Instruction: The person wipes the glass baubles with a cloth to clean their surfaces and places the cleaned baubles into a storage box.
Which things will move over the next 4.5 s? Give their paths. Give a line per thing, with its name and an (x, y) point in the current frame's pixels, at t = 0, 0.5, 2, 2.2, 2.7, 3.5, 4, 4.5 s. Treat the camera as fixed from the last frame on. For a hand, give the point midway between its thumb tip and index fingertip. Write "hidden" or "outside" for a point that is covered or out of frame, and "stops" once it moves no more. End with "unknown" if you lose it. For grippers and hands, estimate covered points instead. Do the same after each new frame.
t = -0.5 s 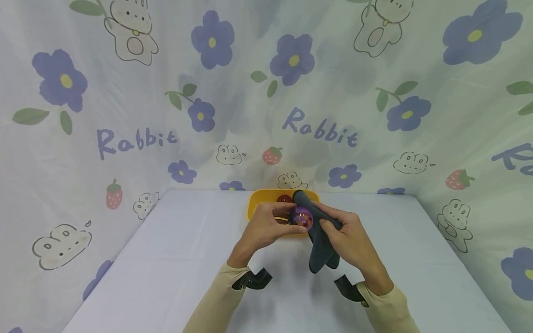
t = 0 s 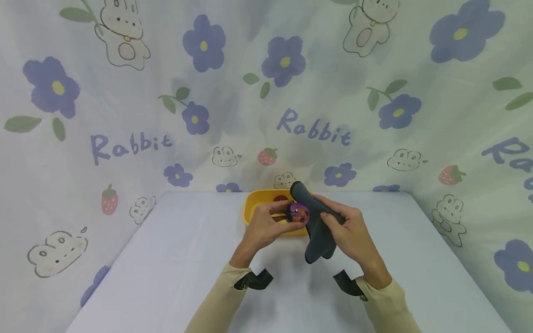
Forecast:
purple glass bauble: (298, 215) (291, 205) (288, 206) (289, 210) (291, 215) stops
dark gray and yellow cloth: (319, 226) (329, 211) (341, 201) (340, 201) (340, 202) (335, 209) (339, 232) (349, 244)
left hand: (292, 215) (286, 206) (283, 207) (284, 211) (286, 216) (287, 219) (284, 218) (282, 212)
right hand: (310, 205) (336, 191) (359, 184) (358, 183) (358, 184) (352, 190) (355, 219) (365, 231)

